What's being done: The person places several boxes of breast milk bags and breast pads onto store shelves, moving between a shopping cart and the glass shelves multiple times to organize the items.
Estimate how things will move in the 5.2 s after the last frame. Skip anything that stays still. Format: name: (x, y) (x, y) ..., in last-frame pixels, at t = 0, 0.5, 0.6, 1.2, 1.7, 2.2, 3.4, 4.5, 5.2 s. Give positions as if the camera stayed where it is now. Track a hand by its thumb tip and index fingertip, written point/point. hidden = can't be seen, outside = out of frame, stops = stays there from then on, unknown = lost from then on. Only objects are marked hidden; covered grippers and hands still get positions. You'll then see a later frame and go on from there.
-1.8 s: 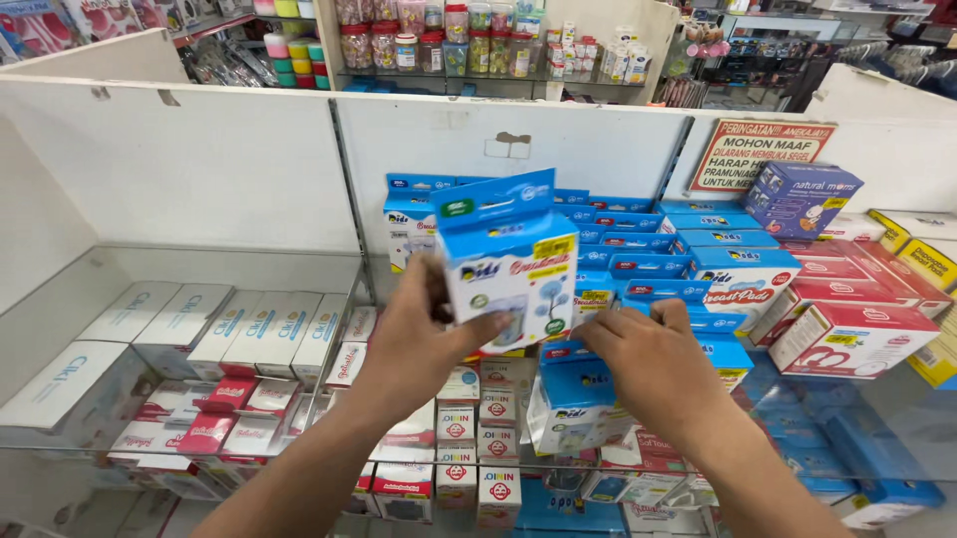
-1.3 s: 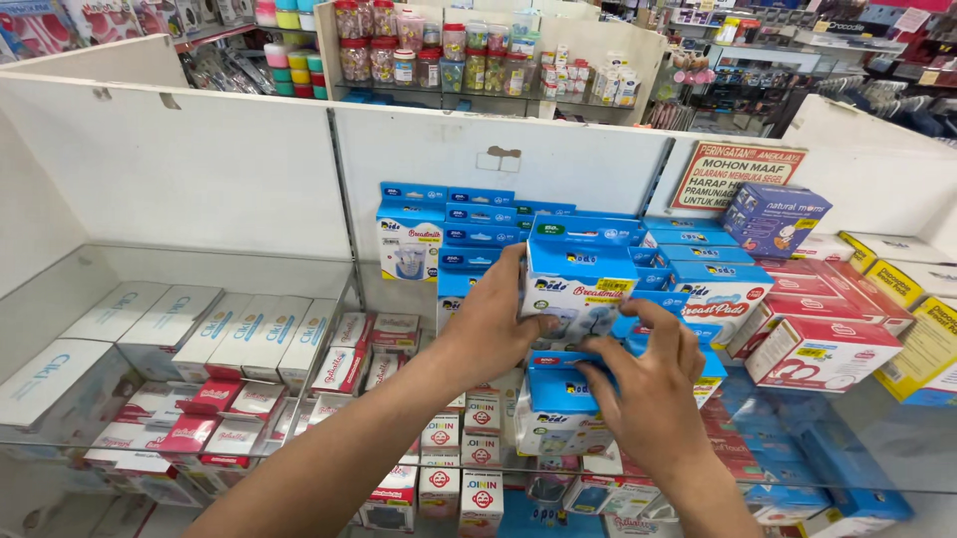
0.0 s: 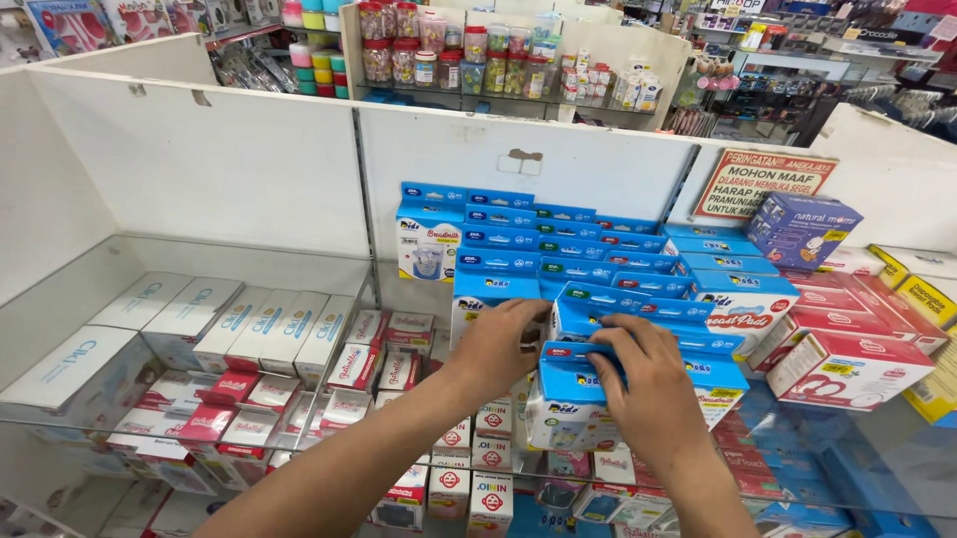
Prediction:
blue and white Dodo box with red tab label: (576, 400) (569, 395) (571, 395) (593, 372) stops
left hand: (546, 355)/(553, 305) (540, 365)/(543, 332) (535, 359)/(542, 326) (556, 409)/(539, 341) (559, 407)/(542, 349) (619, 532)/(636, 460) outside outside outside
right hand: (591, 360)/(591, 339) (591, 356)/(586, 339) (588, 352)/(585, 332) (663, 349)/(700, 316) (679, 390)/(736, 364) outside outside outside outside

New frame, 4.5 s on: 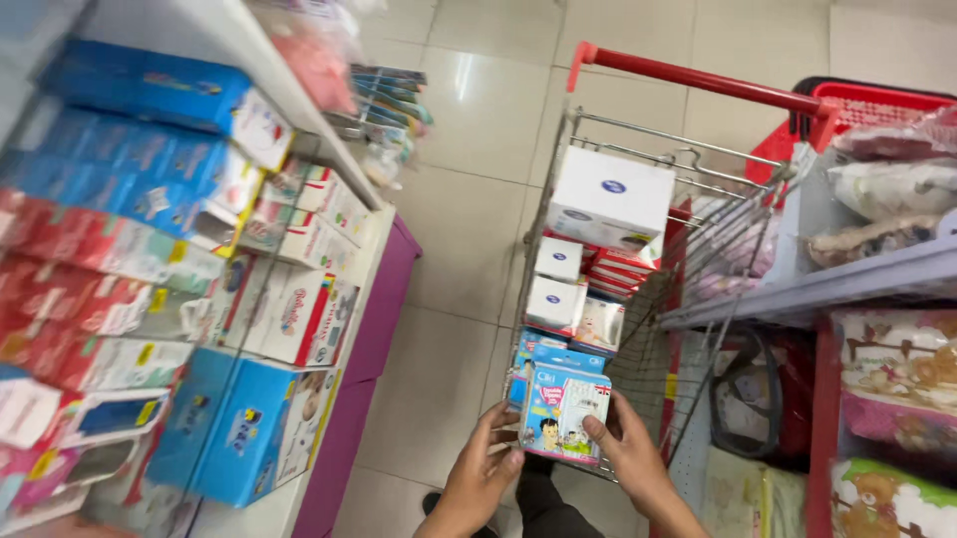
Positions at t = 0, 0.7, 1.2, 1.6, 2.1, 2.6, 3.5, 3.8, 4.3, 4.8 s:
Ciki double zipper bag box: (565, 408) outside outside outside outside outside outside outside outside outside
left hand: (523, 449)/(507, 403) outside outside outside outside outside outside outside outside outside
right hand: (586, 418)/(591, 389) outside outside outside/(116, 490) outside outside outside outside outside outside

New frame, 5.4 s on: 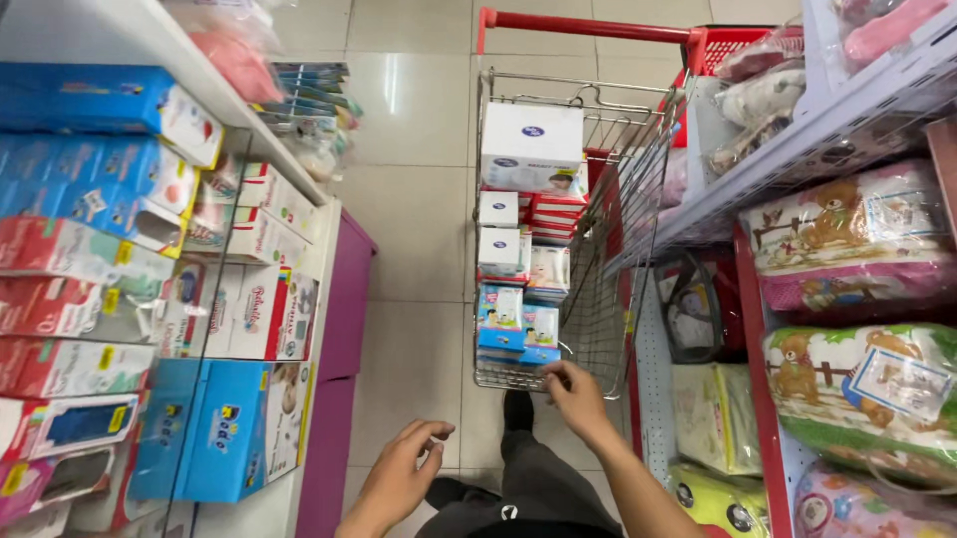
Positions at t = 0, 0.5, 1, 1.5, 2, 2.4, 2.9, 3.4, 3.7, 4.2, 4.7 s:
blue and white Dodo breastmilk bag box: (538, 356) (538, 356) (536, 354) (554, 341) (522, 331) (336, 467) outside outside outside outside outside
left hand: (439, 445)/(455, 432) (511, 379)/(525, 371) (505, 376)/(516, 367) (504, 375)/(516, 366) (533, 370)/(504, 322) (336, 516)/(316, 466) outside outside outside outside outside
right hand: (551, 376)/(539, 375) (556, 340)/(557, 339) (547, 373)/(538, 351) (571, 339)/(566, 339) (526, 333)/(523, 327) (388, 428)/(377, 404) outside outside outside outside outside

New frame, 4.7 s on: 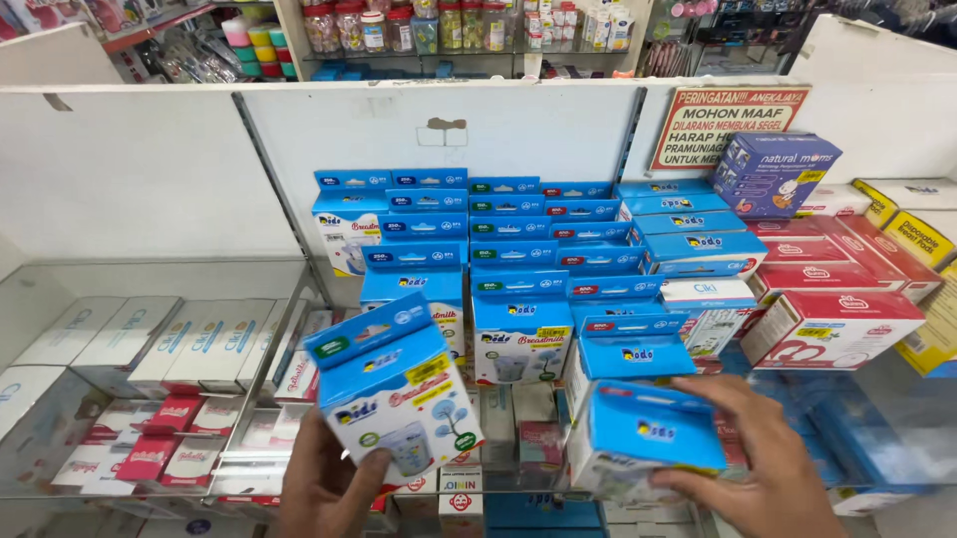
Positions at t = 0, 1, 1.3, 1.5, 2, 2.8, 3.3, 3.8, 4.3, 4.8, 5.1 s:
blue and white Dodo box with red tab label: (643, 441) (645, 409) (645, 411) (642, 411) (634, 408) stops
blue and white Dodo breastmilk bag box: (395, 396) (528, 376) (530, 363) (527, 358) (520, 356) hidden hidden hidden hidden hidden hidden
left hand: (387, 455)/(363, 414) (496, 416)/(480, 360) (531, 407)/(479, 346) (530, 399)/(468, 332) (523, 401)/(473, 342) outside outside outside outside outside outside
right hand: (661, 485)/(682, 381) (651, 437)/(687, 345) (642, 452)/(693, 354) (643, 451)/(692, 358) (634, 448)/(687, 352) outside outside outside outside outside outside

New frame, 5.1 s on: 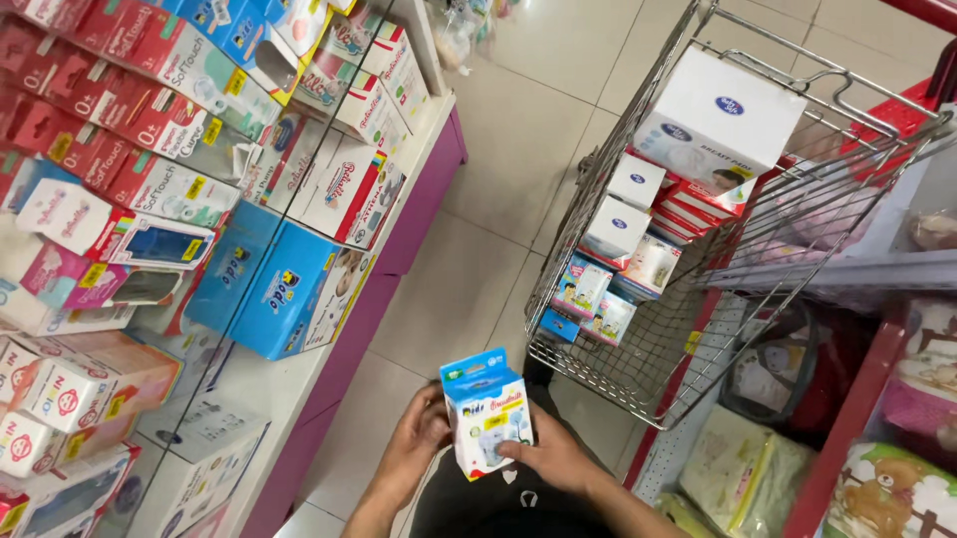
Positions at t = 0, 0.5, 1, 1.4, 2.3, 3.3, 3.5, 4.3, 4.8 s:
blue and white Dodo breastmilk bag box: (487, 415) (425, 436) (466, 420) (466, 385) outside outside outside outside outside
left hand: (443, 424)/(450, 388) (426, 457)/(415, 428) (472, 437)/(455, 408) (476, 407)/(446, 363) unknown
right hand: (497, 450)/(501, 415) (578, 353)/(576, 346) (589, 322)/(581, 330) (478, 407)/(489, 315) outside outside outside outside outside

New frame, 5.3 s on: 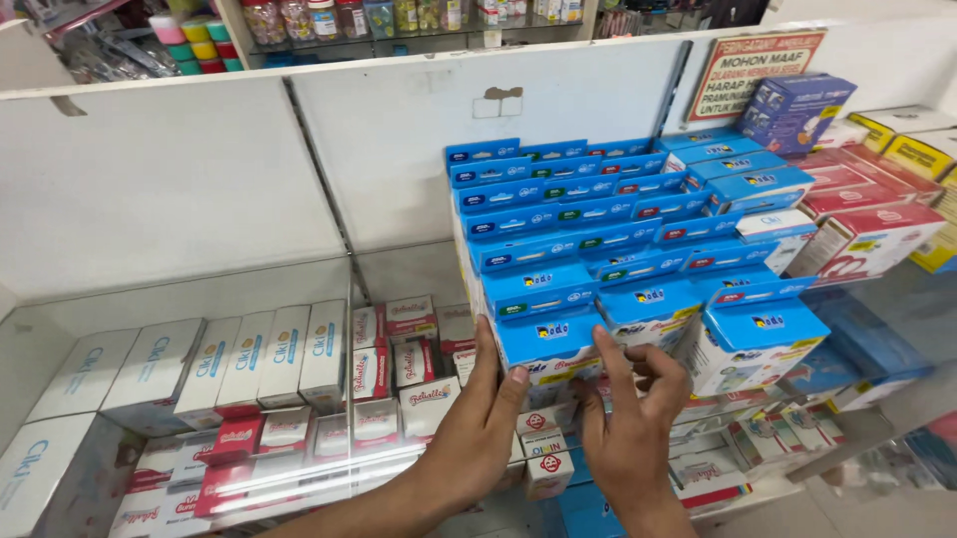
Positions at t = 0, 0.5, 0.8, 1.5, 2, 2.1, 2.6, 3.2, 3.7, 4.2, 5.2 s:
blue and white Dodo breastmilk bag box: outside outside outside outside outside outside outside outside (592, 467) (585, 394) (570, 373)
left hand: (521, 370)/(481, 317) (528, 389)/(477, 322) (595, 474)/(543, 372) outside outside outside outside outside outside/(561, 458) (563, 450)/(523, 376) (537, 426)/(492, 343)
right hand: (593, 384)/(604, 333) (587, 397)/(620, 348) outside/(721, 524) outside outside outside outside outside outside/(661, 504) (630, 451)/(663, 408) (570, 431)/(633, 352)

